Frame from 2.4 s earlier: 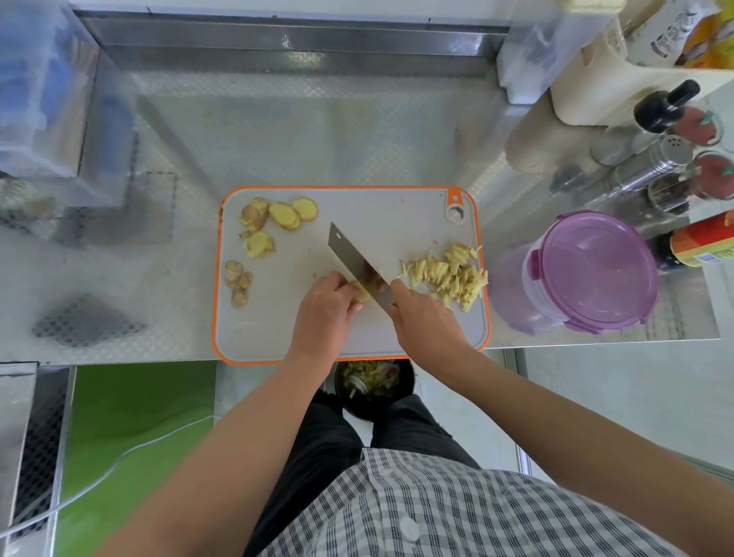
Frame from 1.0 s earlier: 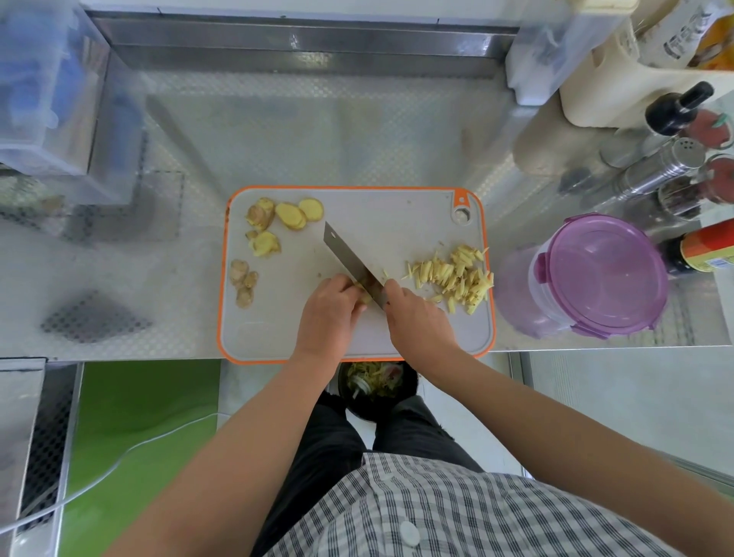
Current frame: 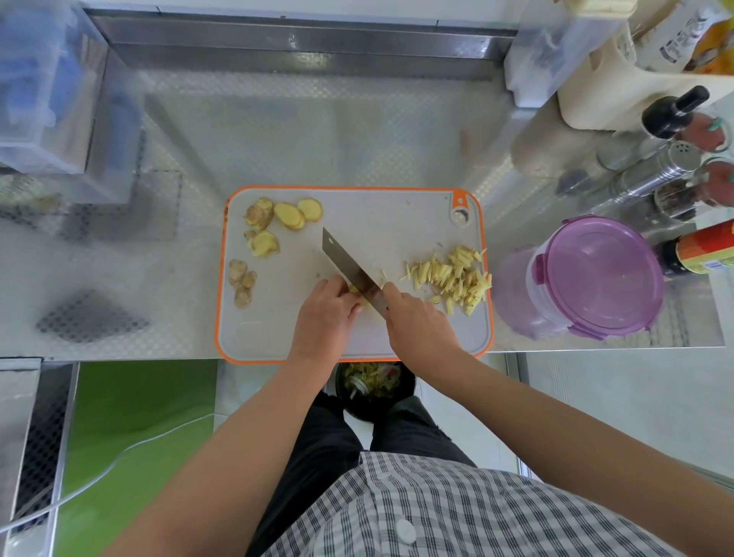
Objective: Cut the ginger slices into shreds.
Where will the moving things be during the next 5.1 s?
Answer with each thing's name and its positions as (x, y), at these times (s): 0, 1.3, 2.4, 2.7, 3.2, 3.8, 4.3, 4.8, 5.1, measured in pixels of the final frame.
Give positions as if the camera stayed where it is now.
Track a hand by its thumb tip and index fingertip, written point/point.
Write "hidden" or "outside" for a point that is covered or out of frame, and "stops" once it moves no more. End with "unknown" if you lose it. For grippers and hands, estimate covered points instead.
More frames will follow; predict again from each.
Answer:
partly cut ginger slices: (357, 294) (355, 299) (354, 302) (367, 287) (376, 286) stops
left hand: (351, 313)/(356, 305) (352, 293)/(349, 299) (348, 294)/(353, 300) stops
right hand: (399, 312)/(388, 303) (395, 316)/(387, 304) (394, 320)/(385, 308) (390, 320)/(381, 308) (393, 324)/(385, 312) (375, 307)/(380, 305) (386, 317)/(385, 313) (379, 308)/(383, 306) (385, 314)/(385, 304)

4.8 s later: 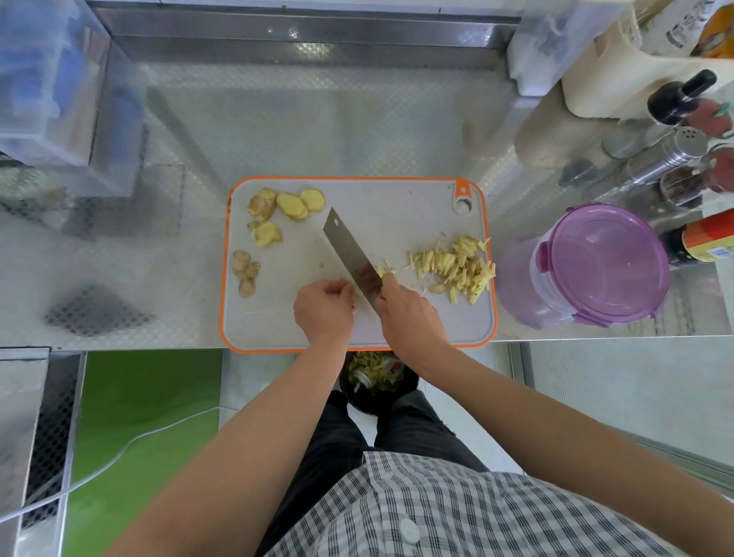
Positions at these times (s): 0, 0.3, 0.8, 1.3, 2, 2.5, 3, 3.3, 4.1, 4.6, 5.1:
steel cleaver with black handle: (354, 261) (354, 266) (350, 263) (380, 264) (376, 215) (370, 209) (367, 208) (368, 208) (366, 213) (357, 248) (358, 249)
large oval ginger slice: (292, 206) (292, 206) (292, 206) (292, 206) hidden hidden hidden hidden (326, 251) (326, 263) (328, 264)
left hand: (350, 284)/(354, 288) (350, 285)/(355, 288) (350, 285)/(357, 290) (325, 274)/(329, 275) (290, 217)/(294, 199) (301, 219)/(316, 197) (288, 214)/(300, 209) (288, 215)/(304, 197) (336, 270)/(332, 245) (329, 282)/(316, 254) (339, 276)/(315, 250)
right hand: (382, 296)/(386, 295) (388, 302)/(388, 293) (379, 299)/(383, 297) (403, 299)/(406, 296) (395, 248)/(401, 249) (389, 242)/(395, 243) (381, 248)/(393, 239) (387, 256)/(392, 228) (386, 264)/(386, 238) (379, 293)/(379, 267) (386, 291)/(382, 267)

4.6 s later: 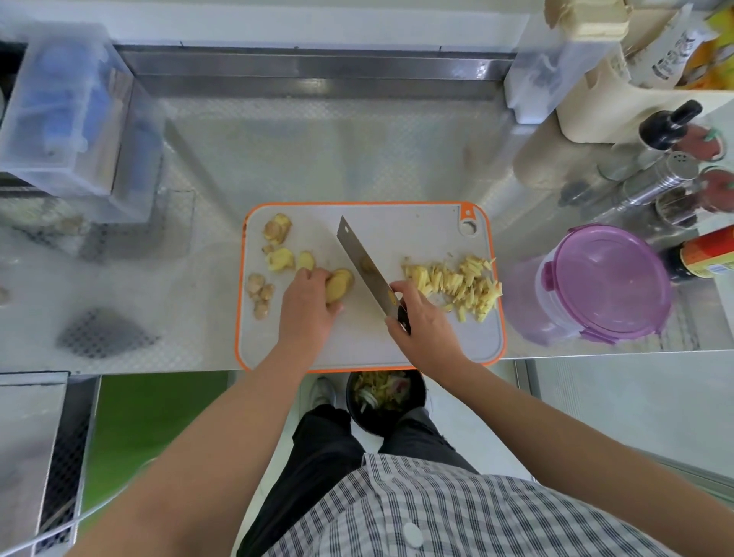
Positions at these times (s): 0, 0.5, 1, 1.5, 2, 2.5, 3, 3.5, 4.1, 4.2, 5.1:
steel cleaver with black handle: (369, 270) (371, 271) (362, 260) (363, 268) (365, 275) (380, 306) (384, 298) (380, 309) (377, 303) (376, 304) (367, 303)
large oval ginger slice: (338, 285) (340, 286) (340, 285) (342, 286) (345, 288) (370, 319) stops
small round ginger slice: (305, 262) (305, 262) (311, 267) (335, 278) hidden hidden hidden hidden hidden hidden hidden
left hand: (341, 303)/(329, 276) (351, 297)/(327, 273) (298, 268)/(305, 256) (332, 270)/(335, 266) (349, 296)/(343, 276) (367, 336)/(365, 317) (362, 337)/(366, 334) (359, 338)/(365, 338) (359, 342)/(362, 341) (359, 340)/(364, 341) (363, 337)/(366, 338)
right hand: (391, 314)/(390, 288) (398, 311)/(393, 287) (390, 296)/(388, 276) (391, 304)/(389, 284) (394, 318)/(387, 293) (409, 338)/(403, 325) (414, 335)/(407, 317) (412, 343)/(402, 327) (408, 339)/(407, 332) (407, 340)/(405, 331) (398, 341)/(394, 330)

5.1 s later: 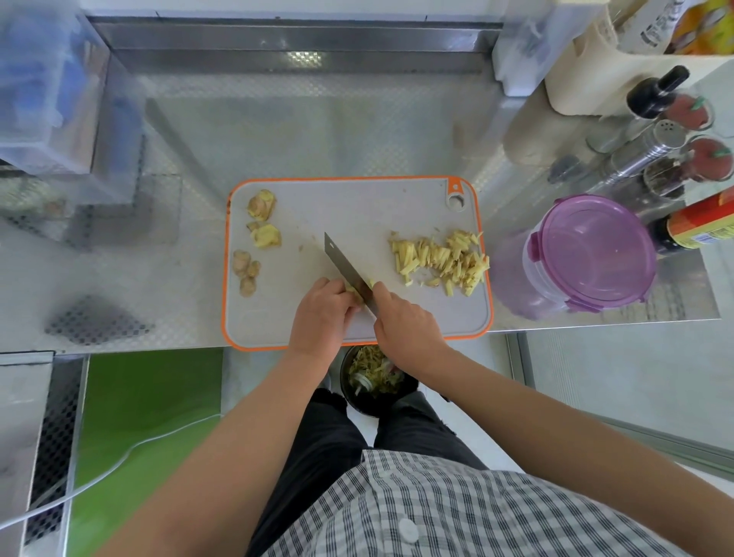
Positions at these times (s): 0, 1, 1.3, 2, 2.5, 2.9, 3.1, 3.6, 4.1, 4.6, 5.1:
left hand: (351, 312)/(353, 313) (343, 315)/(347, 316) (345, 315)/(348, 318) (347, 312)/(349, 313) (346, 312)/(349, 315) (343, 314)/(346, 317) (347, 311)/(349, 312) (343, 296)/(337, 292) (350, 305)/(345, 307) stops

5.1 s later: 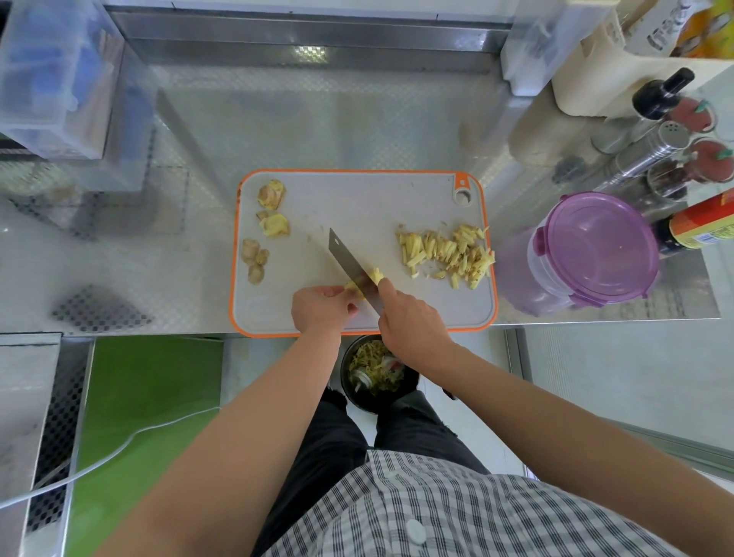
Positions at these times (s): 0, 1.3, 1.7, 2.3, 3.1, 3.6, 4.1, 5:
left hand: (360, 293)/(351, 293) (357, 295)/(350, 292) (352, 293)/(349, 293) (349, 297)/(347, 296) (353, 297)/(348, 298) (350, 297)/(345, 295) (352, 298)/(346, 295) (345, 295)/(343, 299)
right hand: (390, 308)/(383, 292) (389, 310)/(385, 298) (384, 307)/(378, 297) (381, 308)/(378, 294) (381, 309)/(377, 297) (377, 301)/(374, 292) (380, 306)/(377, 296) (382, 303)/(380, 295)

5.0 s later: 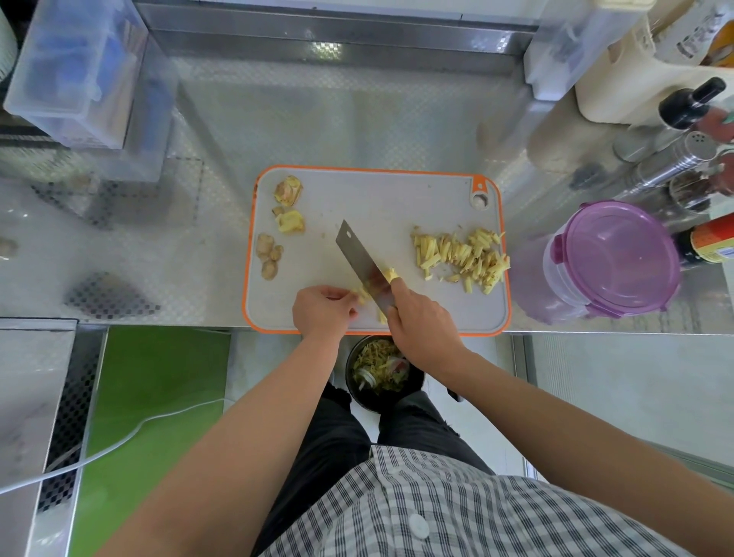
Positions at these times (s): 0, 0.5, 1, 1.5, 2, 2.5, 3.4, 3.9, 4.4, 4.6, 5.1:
steel cleaver with black handle: (365, 268) (357, 269) (352, 273) (353, 274) (350, 270) (349, 263) (391, 255) (401, 223) (372, 203) (372, 201) (377, 206)
large oval ginger slice: (362, 295) (362, 296) (384, 279) (385, 279) (384, 279) (388, 277) (434, 250) hidden hidden hidden hidden
ginger piece with brown skin: (288, 191) (288, 191) (288, 191) (288, 191) (288, 191) (288, 191) (288, 191) (288, 191) (290, 179) (293, 183) (334, 198)
left hand: (357, 294)/(355, 299) (359, 291)/(356, 296) (356, 293)/(355, 298) (352, 295)/(354, 299) (347, 300)/(354, 301) (348, 300)/(355, 302) (363, 284)/(366, 274) (326, 249)/(323, 237) (291, 190)/(279, 176) (297, 196)/(283, 180) (328, 213)/(327, 198)
right hand: (395, 305)/(394, 296) (393, 309)/(385, 298) (384, 308)/(380, 299) (383, 310)/(381, 302) (375, 303)/(377, 298) (375, 297)/(376, 292) (415, 285)/(417, 278) (417, 251)/(419, 247) (392, 232)/(398, 231) (391, 231)/(400, 232) (396, 235)/(403, 238)

